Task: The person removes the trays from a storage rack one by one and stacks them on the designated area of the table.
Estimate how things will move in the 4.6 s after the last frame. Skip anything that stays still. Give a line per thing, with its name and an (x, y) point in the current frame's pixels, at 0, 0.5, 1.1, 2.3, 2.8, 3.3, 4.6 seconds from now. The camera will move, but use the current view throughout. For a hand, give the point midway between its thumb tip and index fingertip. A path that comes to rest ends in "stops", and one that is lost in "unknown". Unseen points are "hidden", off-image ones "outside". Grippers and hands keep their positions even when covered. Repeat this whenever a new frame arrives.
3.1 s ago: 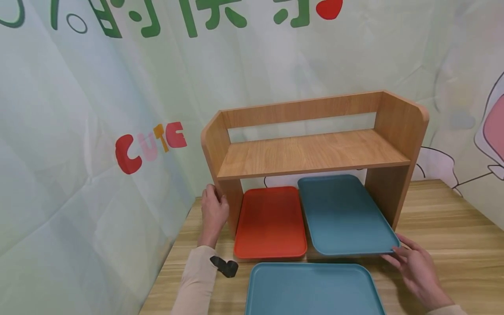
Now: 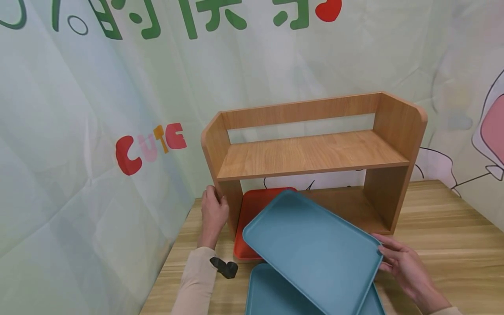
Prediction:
blue plastic tray: (313, 250) (312, 256) (310, 266) (312, 285) (315, 288) (317, 290) (318, 293)
right hand: (363, 238) (359, 239) (356, 242) (351, 250) (349, 252) stops

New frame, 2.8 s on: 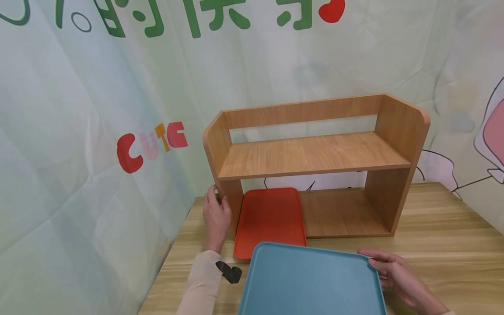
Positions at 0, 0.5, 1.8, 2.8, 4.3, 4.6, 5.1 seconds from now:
right hand: (350, 253) (351, 255) (351, 256) (348, 258) (348, 260) (349, 262) (348, 264)

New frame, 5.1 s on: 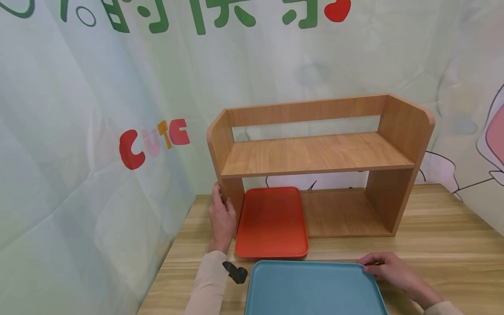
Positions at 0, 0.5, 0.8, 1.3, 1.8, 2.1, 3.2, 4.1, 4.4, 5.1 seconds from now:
right hand: (350, 264) (344, 247) (341, 238) (331, 233) (318, 231) (312, 231) (298, 235) (295, 237) (296, 233) (298, 230)

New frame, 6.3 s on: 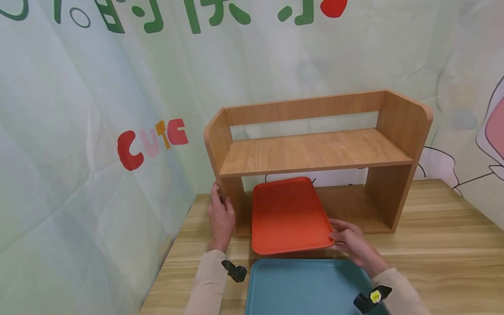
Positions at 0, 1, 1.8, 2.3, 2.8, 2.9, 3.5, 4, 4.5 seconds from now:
red plastic tray: (291, 214) (297, 220) (300, 227) (303, 232) (304, 239) (305, 242) (309, 251) (310, 259) (311, 268)
right hand: (319, 224) (332, 224) (339, 223) (342, 226) (343, 229) (343, 230) (346, 235) (346, 238) (347, 242)

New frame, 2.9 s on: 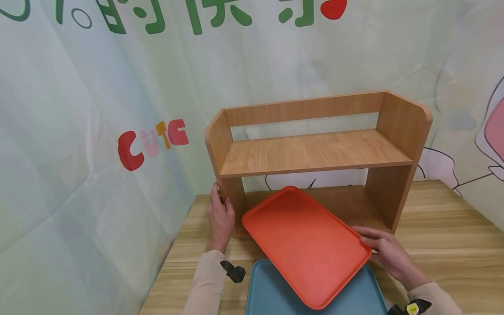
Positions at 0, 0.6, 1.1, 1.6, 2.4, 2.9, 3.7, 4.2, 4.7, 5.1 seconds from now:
red plastic tray: (306, 242) (309, 252) (311, 260) (312, 268) (315, 281) (317, 284) (319, 288) stops
right hand: (344, 230) (346, 235) (347, 238) (347, 243) (348, 249) (347, 249) (345, 249) (344, 248) (343, 249) (341, 252)

